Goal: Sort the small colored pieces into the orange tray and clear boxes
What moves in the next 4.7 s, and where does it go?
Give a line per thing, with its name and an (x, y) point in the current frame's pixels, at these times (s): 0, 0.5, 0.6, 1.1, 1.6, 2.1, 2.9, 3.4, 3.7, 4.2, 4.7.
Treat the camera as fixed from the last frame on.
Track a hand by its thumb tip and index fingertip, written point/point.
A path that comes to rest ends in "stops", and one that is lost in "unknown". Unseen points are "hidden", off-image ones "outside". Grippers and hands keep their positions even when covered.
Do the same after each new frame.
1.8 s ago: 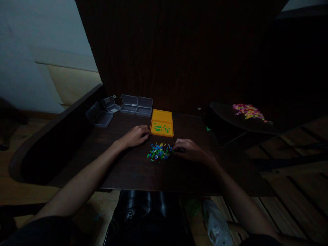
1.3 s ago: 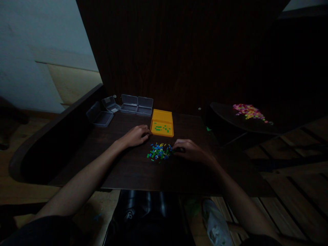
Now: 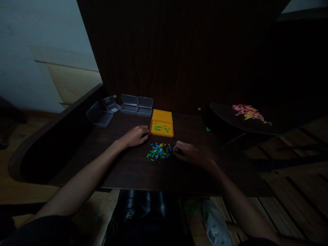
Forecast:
small green piece: hidden hidden hidden hidden (174, 148) (162, 125) hidden hidden hidden hidden hidden
left hand: (148, 136)/(151, 136) (148, 136)/(151, 136) (148, 136)/(151, 136) (147, 136)/(151, 137) (147, 136)/(151, 137) (147, 136)/(150, 137) (147, 136)/(150, 137) (149, 133)/(152, 132) (150, 132)/(154, 128) (151, 135)/(155, 135) (151, 136)/(154, 135)
right hand: (176, 154)/(175, 154) (175, 154)/(174, 153) (175, 154)/(173, 153) (176, 154)/(174, 154) (175, 151)/(174, 151) (164, 126)/(163, 125) (166, 126)/(163, 124) (176, 143)/(176, 144) (176, 153)/(175, 153) (168, 130)/(167, 131) (164, 127)/(162, 128)

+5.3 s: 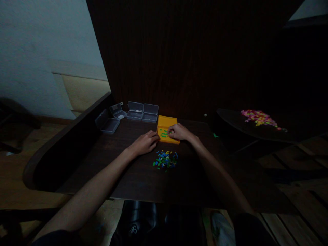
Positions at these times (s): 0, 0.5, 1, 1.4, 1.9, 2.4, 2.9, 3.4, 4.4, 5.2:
left hand: (157, 142)/(160, 142) (157, 142)/(160, 142) (157, 143)/(160, 142) (157, 142)/(160, 142) (156, 142)/(160, 141) (157, 144)/(162, 143) (157, 143)/(161, 143) (158, 143)/(162, 142) (173, 161)/(173, 161) (170, 147)/(171, 148)
right hand: (170, 135)/(168, 135) (172, 135)/(169, 133) (173, 133)/(169, 133) (173, 133)/(169, 134) (172, 135)/(170, 136) (177, 159)/(173, 158) (175, 160)/(171, 160) (175, 160)/(171, 160) (180, 146)/(178, 146) (178, 135)/(176, 135)

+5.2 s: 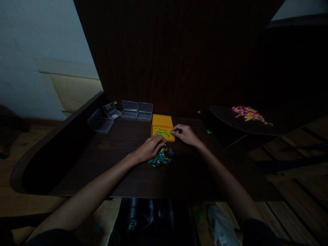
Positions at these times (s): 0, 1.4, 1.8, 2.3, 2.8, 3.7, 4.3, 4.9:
left hand: (164, 144)/(166, 145) (158, 137)/(158, 131) (157, 137)/(157, 130) (156, 139)/(157, 138) (160, 145)/(162, 146) (167, 155)/(169, 156) stops
right hand: (172, 133)/(171, 133) (160, 136)/(157, 134) (164, 134)/(162, 134) (166, 137)/(164, 136) (171, 148)/(169, 148) (173, 155)/(170, 155) stops

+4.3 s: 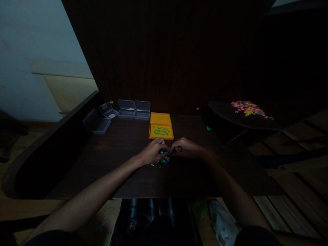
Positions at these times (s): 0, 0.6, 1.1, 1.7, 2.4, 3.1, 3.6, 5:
left hand: (168, 153)/(170, 153) (168, 153)/(168, 154) (153, 133)/(154, 133) (153, 134)/(155, 133) (151, 127)/(152, 128) (152, 130)/(153, 131) (152, 135)/(153, 133) (149, 154)/(154, 155)
right hand: (173, 155)/(170, 154) (172, 155)/(171, 155) (172, 156)/(170, 156) (171, 155)/(170, 155) (168, 130)/(168, 132) (169, 132)/(167, 131) (171, 137)/(168, 132) (167, 155)/(163, 155)

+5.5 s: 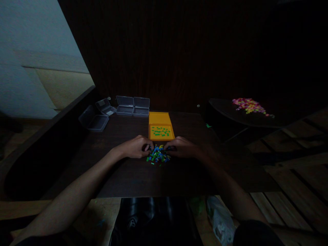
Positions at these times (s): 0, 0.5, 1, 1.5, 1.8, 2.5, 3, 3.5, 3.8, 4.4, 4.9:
small green piece: hidden hidden (169, 140) (170, 128) (169, 129) hidden hidden hidden hidden hidden hidden
left hand: (148, 152)/(152, 153) (149, 152)/(151, 152) (151, 151)/(151, 154) (152, 141)/(153, 142) (153, 137)/(153, 137) (157, 134)/(155, 137) (156, 135)/(158, 134) (157, 143)/(159, 139) (157, 143)/(159, 139) (156, 142)/(159, 137) (153, 150)/(156, 152)
right hand: (167, 153)/(163, 152) (168, 153)/(166, 153) (169, 141)/(169, 142) (171, 126)/(169, 128) (170, 127)/(168, 128) (157, 135)/(155, 134) (158, 133)/(156, 133) (167, 131)/(167, 133) (164, 133)/(163, 134) (165, 131)/(162, 132) (163, 151)/(159, 150)

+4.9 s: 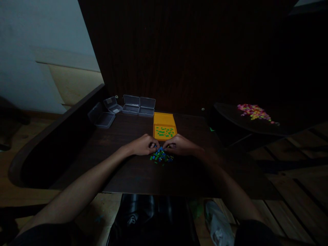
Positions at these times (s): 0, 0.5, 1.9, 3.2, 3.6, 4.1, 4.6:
left hand: (156, 149)/(160, 151) (157, 150)/(158, 152) (154, 152)/(158, 153) (153, 153)/(156, 154) (155, 152)/(157, 153) (156, 150)/(157, 152) (158, 135)/(159, 135)
right hand: (166, 151)/(162, 150) (167, 152)/(163, 153) (167, 153)/(166, 154) (168, 153)/(166, 154) (172, 136)/(171, 138) (173, 136)/(170, 138) (174, 133)/(171, 134)

